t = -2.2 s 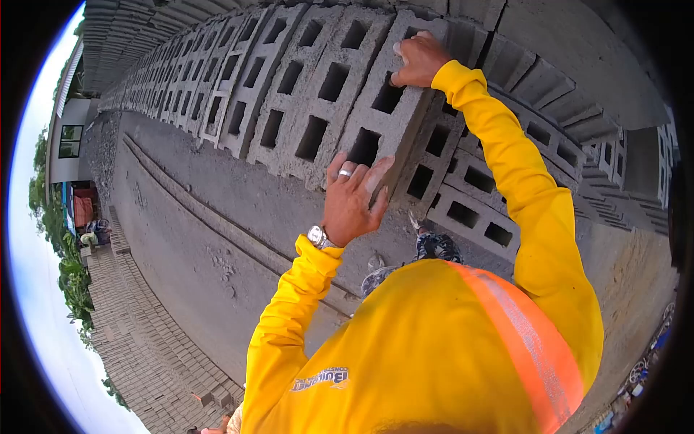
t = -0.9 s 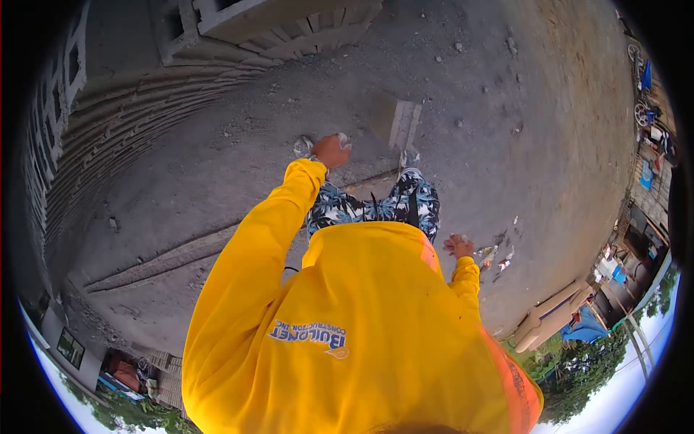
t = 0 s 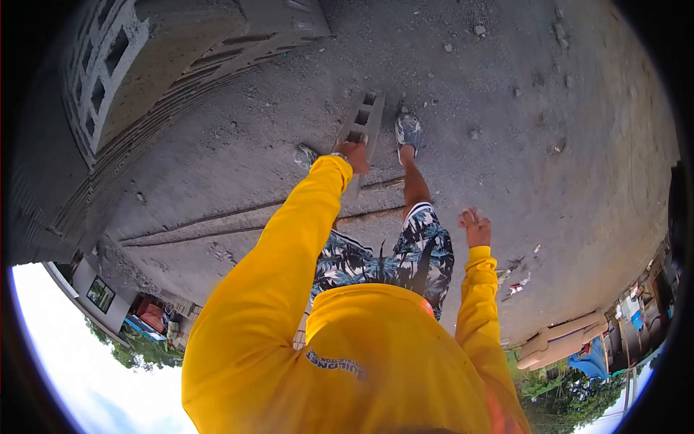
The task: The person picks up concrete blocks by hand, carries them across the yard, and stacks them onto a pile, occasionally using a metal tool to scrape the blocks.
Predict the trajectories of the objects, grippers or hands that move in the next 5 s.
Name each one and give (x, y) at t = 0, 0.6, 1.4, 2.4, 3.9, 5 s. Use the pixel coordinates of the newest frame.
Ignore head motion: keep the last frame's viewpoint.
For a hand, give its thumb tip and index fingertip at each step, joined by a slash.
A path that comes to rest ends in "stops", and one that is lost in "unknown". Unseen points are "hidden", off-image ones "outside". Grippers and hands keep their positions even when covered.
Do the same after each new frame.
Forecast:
gray hollow concrete block: (360, 130) (213, 273) (27, 250) hidden hidden hidden
left hand: (365, 165)/(361, 139) (219, 326)/(217, 304) (66, 301)/(43, 292) unknown
right hand: (466, 210)/(462, 208) (239, 234)/(255, 207) unknown

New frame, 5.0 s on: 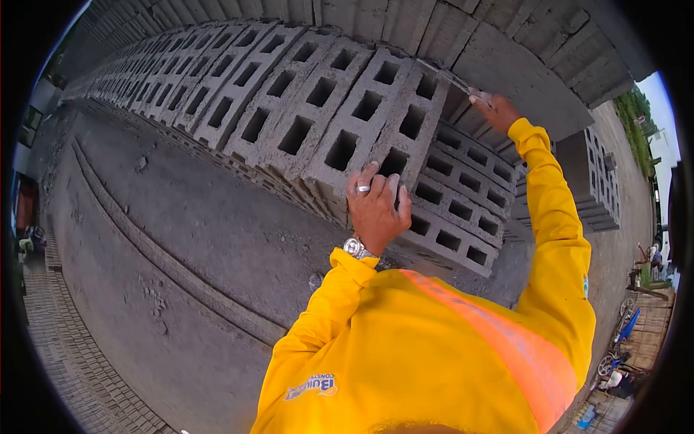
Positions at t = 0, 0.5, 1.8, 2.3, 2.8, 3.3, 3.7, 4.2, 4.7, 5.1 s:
thin ladder-shaped metal tool: (458, 84) (452, 99) (496, 179) (482, 207) (442, 173) (513, 257) (392, 90) (189, 100) hidden hidden
left hand: (400, 188)/(395, 175) (405, 188)/(399, 175) (411, 193)/(402, 178) (411, 188)/(407, 177) (413, 186)/(406, 175) (410, 189)/(406, 174) (268, 248)/(273, 234) (176, 287)/(180, 286) (151, 291)/(156, 291) (133, 275)/(135, 279)
right hand: (471, 99)/(473, 96) (463, 115)/(461, 108) (492, 190)/(494, 187) (490, 203)/(479, 201) (453, 160)/(441, 159) (536, 247)/(528, 243) (397, 141)/(408, 109) (185, 102)/(191, 87) (106, 192)/(109, 187) (139, 180)/(143, 177)

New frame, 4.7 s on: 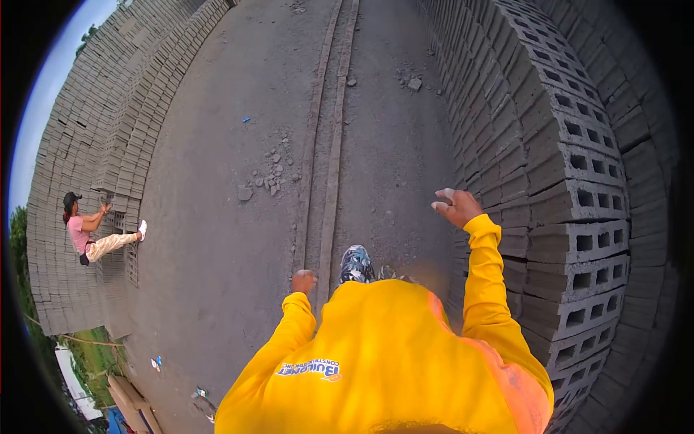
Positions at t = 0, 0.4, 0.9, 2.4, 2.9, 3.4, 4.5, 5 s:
left hand: (310, 271)/(313, 272) (304, 204)/(299, 206) (343, 20)/(344, 25) outside outside outside outside outside
right hand: (439, 203)/(443, 194) (430, 159)/(435, 160) (431, 88)/(435, 94) outside outside outside outside outside

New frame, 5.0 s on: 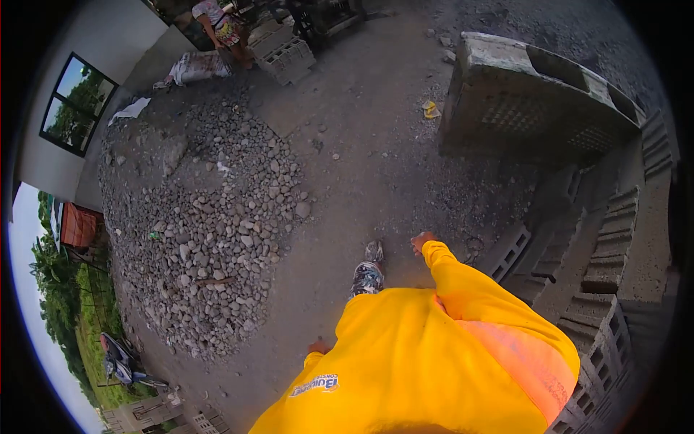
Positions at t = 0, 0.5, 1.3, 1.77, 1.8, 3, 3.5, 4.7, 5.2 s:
left hand: (334, 336)/(333, 337) (327, 85)/(329, 88) (350, 40)/(350, 46) outside outside outside outside outside outside
right hand: (409, 238)/(412, 242) (400, 91)/(400, 97) (426, 32)/(426, 37) (447, 25)/(449, 29) (448, 28)/(451, 32) outside outside outside outside

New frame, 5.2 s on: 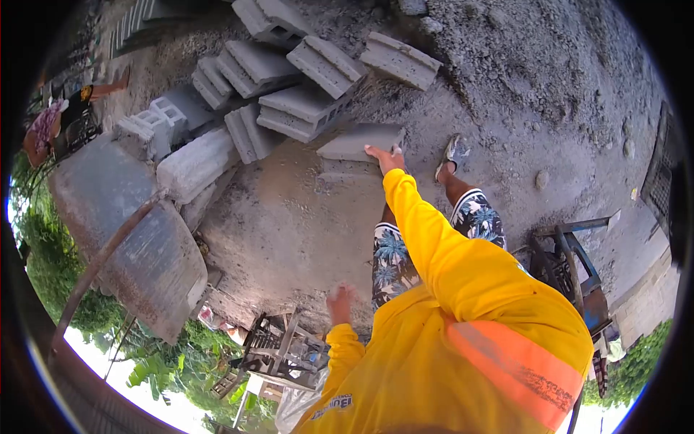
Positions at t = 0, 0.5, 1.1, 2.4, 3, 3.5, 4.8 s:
gray hollow concrete block: (359, 151) (510, 171) (497, 235) (574, 276) (629, 283) (640, 279) hidden
gray hollow concrete block: (399, 61) (399, 61) (394, 65) (609, 125) (644, 144) (663, 181) (656, 249)
left hand: (342, 284)/(346, 282) (460, 151)/(454, 138) (433, 97)/(441, 87) (650, 190)/(649, 166) (670, 187)/(669, 172) unknown
right hand: (369, 149)/(397, 146) (523, 187)/(542, 183) (504, 256)/(521, 240) (591, 304)/(593, 296) (646, 302)/(643, 298) (654, 295)/(649, 292) (639, 299)/(637, 297)

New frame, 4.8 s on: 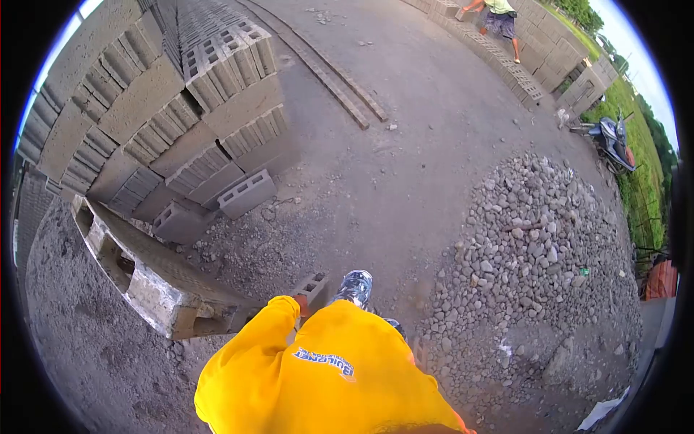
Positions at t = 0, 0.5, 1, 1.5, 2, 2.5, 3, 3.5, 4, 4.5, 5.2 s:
gray hollow concrete block: hidden hidden hidden (420, 45) (379, 16) outside outside outside outside outside outside
gray hollow concrete block: (312, 292) (365, 176) (376, 91) (358, 67) (330, 22) (307, 6) outside outside outside outside outside
left hand: (308, 315)/(300, 305) (371, 192)/(361, 189) (383, 97)/(373, 99) (364, 67)/(359, 70) (338, 21)/(332, 25) (313, 4)/(308, 8) outside outside outside outside outside
right hand: (412, 360)/(419, 347) (463, 206)/(464, 200) (455, 103)/(454, 102) (422, 45)/(423, 46) (382, 16)/(383, 19) outside outside outside outside outside outside

